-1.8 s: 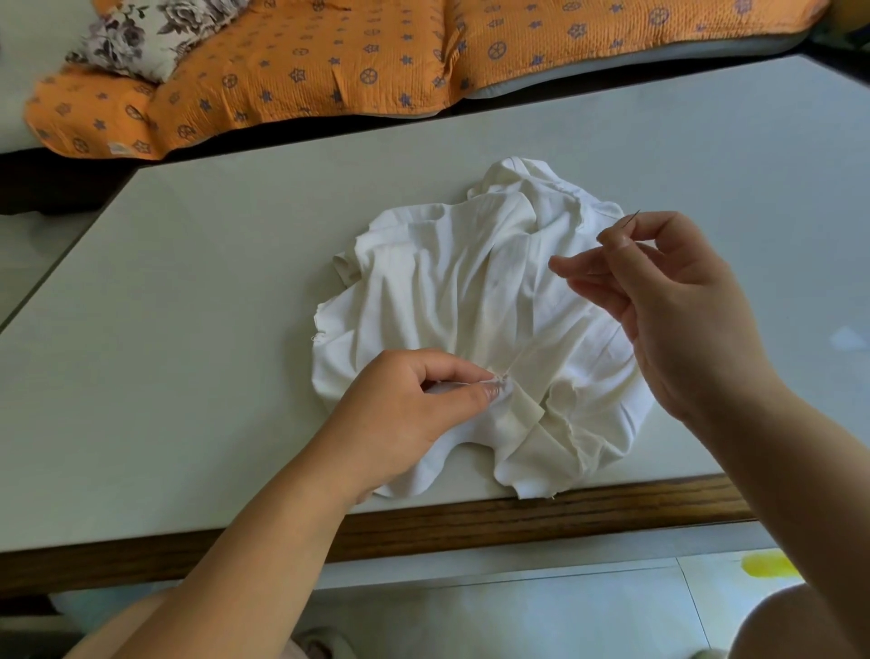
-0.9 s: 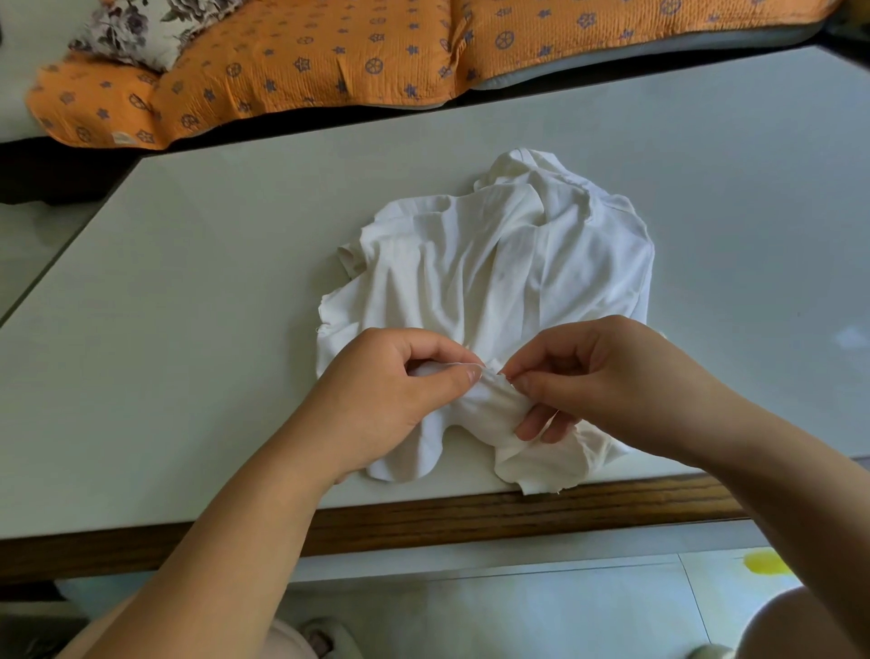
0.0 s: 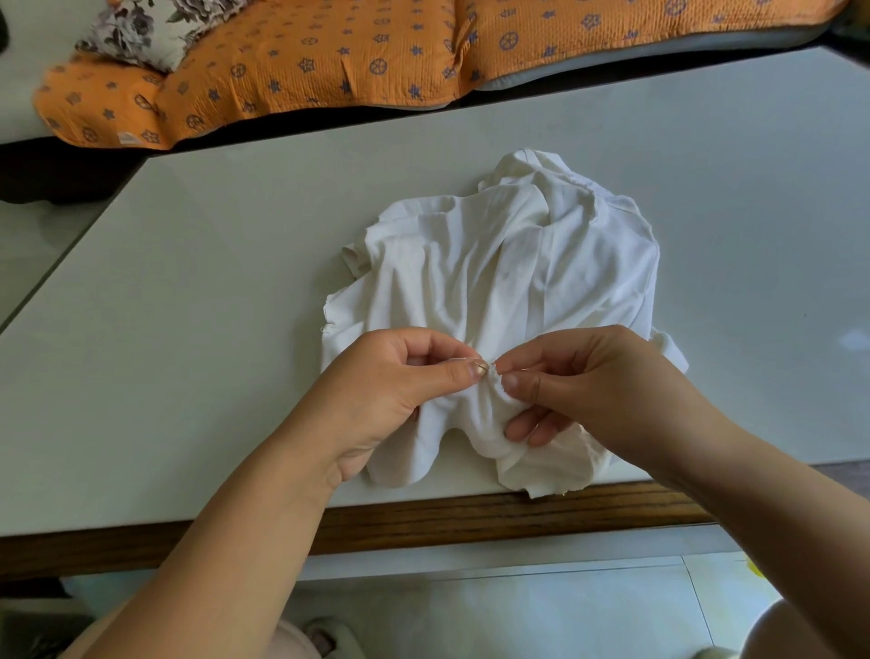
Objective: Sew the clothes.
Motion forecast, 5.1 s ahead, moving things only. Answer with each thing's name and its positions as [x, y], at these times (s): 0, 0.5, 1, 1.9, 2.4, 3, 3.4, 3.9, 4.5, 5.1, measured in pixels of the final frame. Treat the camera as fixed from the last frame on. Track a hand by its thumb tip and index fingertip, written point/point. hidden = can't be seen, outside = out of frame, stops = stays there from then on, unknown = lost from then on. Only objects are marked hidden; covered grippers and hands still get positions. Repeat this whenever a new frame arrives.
sewing needle with thread: [489, 365] [496, 366] [597, 271] [497, 349] [491, 371] [496, 368] [501, 337] [503, 332] [563, 293] [618, 239]
left hand: [483, 373]/[482, 364] [506, 381]/[502, 376] [488, 370]/[483, 369] [483, 355]/[484, 354] [478, 357]/[483, 357] [491, 363]/[502, 349] [494, 352]/[497, 342] [493, 353]/[511, 335] [499, 369]/[518, 362] [506, 365]/[520, 359]
right hand: [502, 384]/[493, 381] [503, 366]/[499, 375] [585, 279]/[584, 280] [501, 366]/[502, 384] [502, 383]/[491, 385] [506, 378]/[497, 383] [510, 354]/[505, 368] [507, 347]/[504, 329] [570, 292]/[554, 304] [598, 263]/[597, 259]

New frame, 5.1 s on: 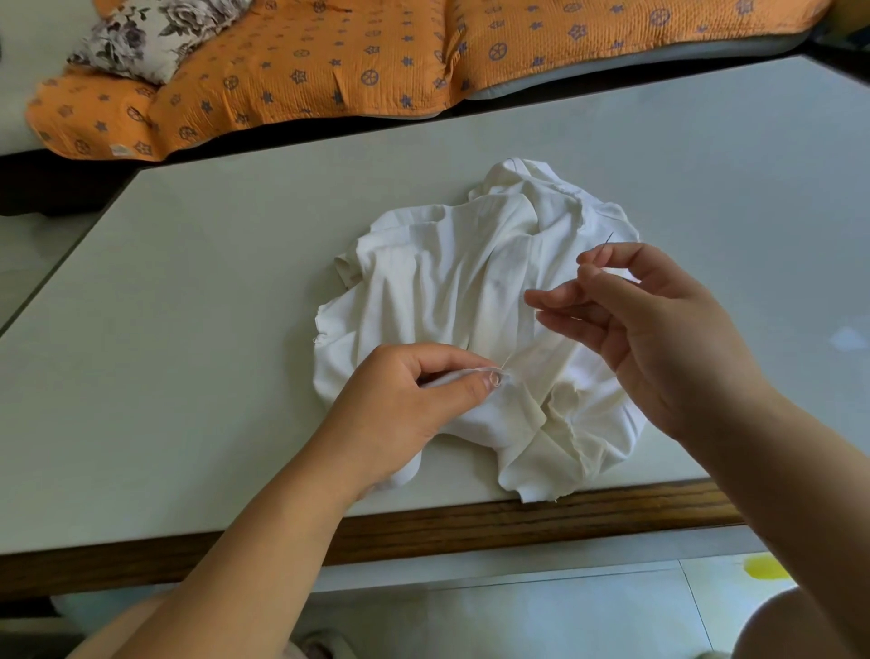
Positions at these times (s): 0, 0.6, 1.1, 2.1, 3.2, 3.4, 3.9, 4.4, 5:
sewing needle with thread: [604, 247] [529, 323] [530, 317] [530, 315] [491, 372] [490, 372] [489, 372] [485, 369] [483, 367]
left hand: [496, 374]/[510, 367] [495, 372]/[505, 369] [466, 385]/[465, 374] [480, 373]/[490, 340] [471, 371]/[483, 367] [472, 371]/[483, 368] [471, 369]/[484, 369] [478, 376]/[483, 374] [492, 379]/[491, 384]
right hand: [585, 271]/[583, 267] [524, 332]/[522, 337] [526, 341]/[522, 344] [525, 341]/[521, 343] [516, 377]/[495, 381] [514, 379]/[497, 380] [511, 382]/[497, 383] [504, 382]/[490, 386] [494, 363]/[486, 375]

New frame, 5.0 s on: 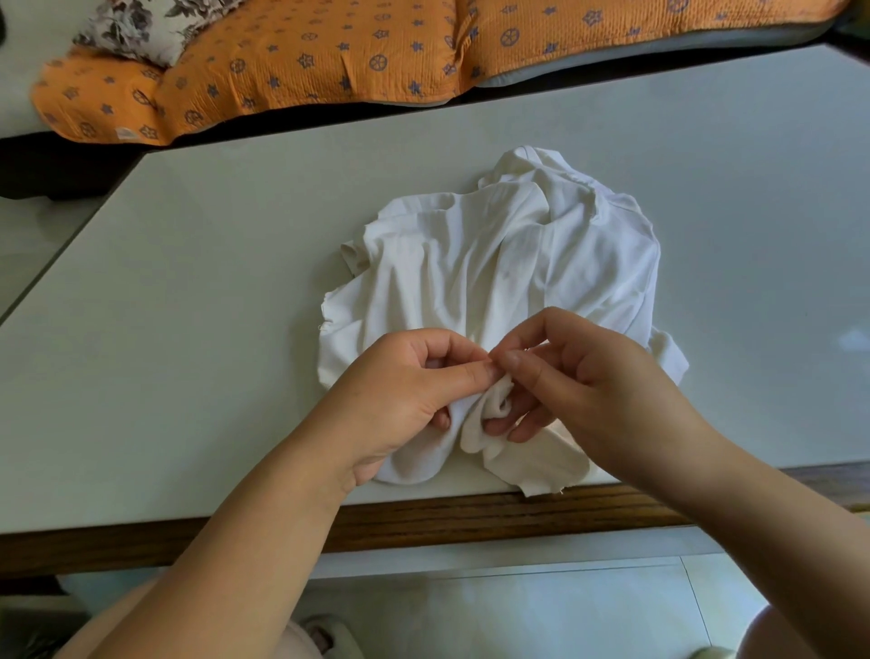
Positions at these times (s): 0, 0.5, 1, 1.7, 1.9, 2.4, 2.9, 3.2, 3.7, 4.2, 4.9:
sewing needle with thread: [492, 357] [537, 296] [634, 270] [572, 276] [501, 349] [488, 358] [489, 358] [490, 344] [498, 346] [554, 290] [629, 210]
left hand: [502, 369]/[500, 374] [494, 362]/[489, 367] [474, 352]/[479, 361] [478, 348]/[477, 357] [479, 352]/[478, 353] [474, 349]/[473, 351] [481, 356]/[479, 354] [489, 352]/[485, 350] [490, 369]/[511, 360] [506, 371]/[516, 368] [506, 375]/[512, 372]
right hand: [504, 353]/[495, 365] [551, 291]/[541, 313] [633, 240]/[607, 244] [570, 293]/[539, 279] [506, 361]/[484, 372] [503, 374]/[478, 381] [498, 371]/[483, 384] [495, 356]/[490, 373] [497, 356]/[494, 350] [554, 289]/[546, 304] [605, 239]/[603, 247]

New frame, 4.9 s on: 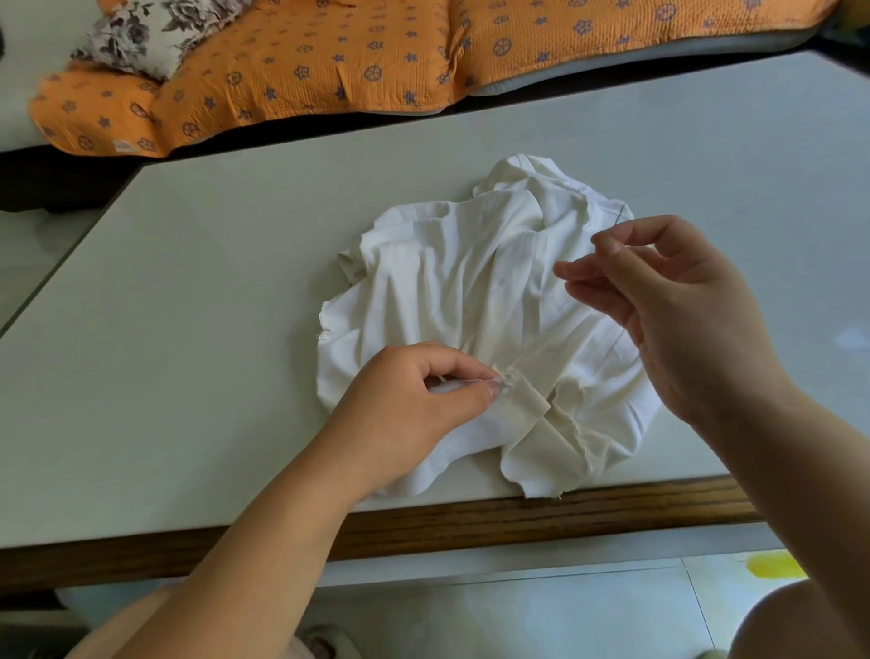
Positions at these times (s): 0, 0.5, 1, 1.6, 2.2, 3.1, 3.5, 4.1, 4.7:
sewing needle with thread: [618, 217] [502, 355] [495, 380] [488, 381] [484, 366] [528, 305] [586, 278] [525, 307] [475, 371]
left hand: [502, 381]/[508, 378] [477, 375]/[485, 371] [468, 378]/[480, 373] [475, 384]/[484, 377] [482, 372]/[483, 372] [495, 375]/[493, 380] [484, 372]/[489, 375] [461, 367]/[471, 372] [452, 364]/[466, 366]
right hand: [596, 246]/[595, 254] [520, 363]/[498, 363] [520, 383]/[499, 389] [509, 388]/[492, 394] [501, 372]/[486, 373] [541, 303]/[522, 314] [582, 285]/[573, 277] [528, 323]/[507, 320] [487, 388]/[472, 398]

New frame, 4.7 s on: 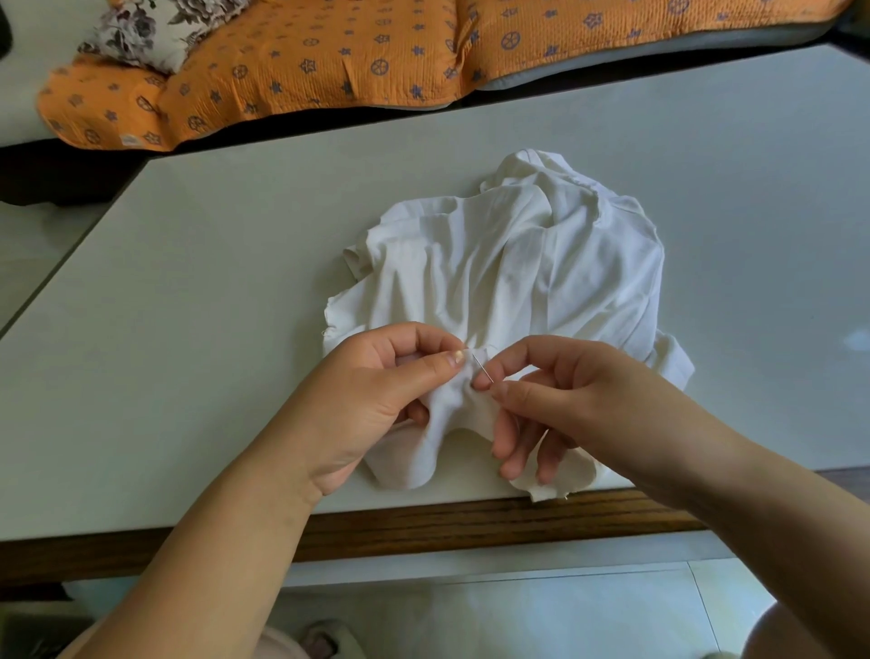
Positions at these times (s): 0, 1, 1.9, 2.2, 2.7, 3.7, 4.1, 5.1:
sewing needle with thread: [483, 370] [491, 366] [507, 350] [585, 265] [618, 229] [526, 312] [550, 313] [572, 309]
left hand: [460, 363]/[473, 364] [483, 371]/[489, 369] [496, 374]/[508, 365] [500, 377]/[508, 369] [503, 388]/[510, 383] [463, 385]/[472, 380] [468, 381]/[474, 374] [461, 363]/[469, 366]
right hand: [495, 387]/[480, 397] [494, 376]/[487, 392] [522, 325]/[516, 341] [578, 275]/[569, 279] [607, 245]/[608, 242] [521, 323]/[522, 339] [553, 314]/[549, 325] [571, 315]/[567, 325]

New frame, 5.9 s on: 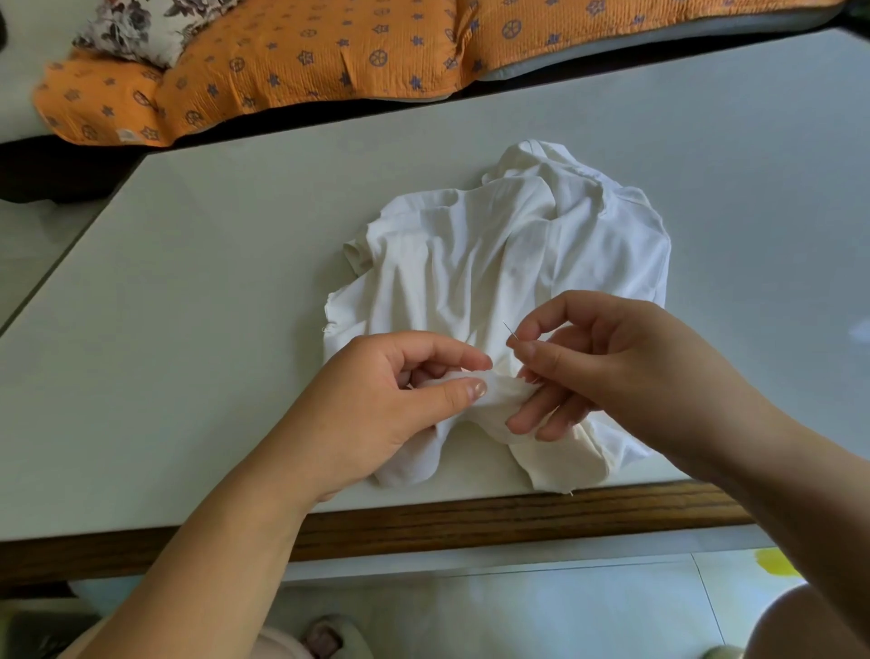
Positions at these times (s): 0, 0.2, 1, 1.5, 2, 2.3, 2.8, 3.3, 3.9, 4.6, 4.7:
sewing needle with thread: [511, 332] [509, 342] [493, 368] [491, 372] [485, 366] [486, 362] [503, 353] [601, 266] [506, 331] [480, 371] [481, 371]
left hand: [490, 386]/[497, 362] [486, 382]/[492, 365] [473, 375]/[480, 370] [467, 372]/[477, 372] [480, 370]/[486, 369] [492, 379]/[493, 381] [492, 376]/[494, 380] [480, 360]/[483, 368] [462, 349]/[477, 353] [452, 355]/[471, 356] [452, 354]/[470, 354]
right hand: [519, 348]/[521, 359] [522, 357]/[509, 360] [519, 374]/[504, 382] [518, 378]/[504, 387] [506, 379]/[492, 386] [507, 376]/[491, 371] [527, 322]/[520, 337] [580, 280]/[587, 280] [513, 341]/[500, 354] [496, 384]/[473, 381] [498, 386]/[471, 378]

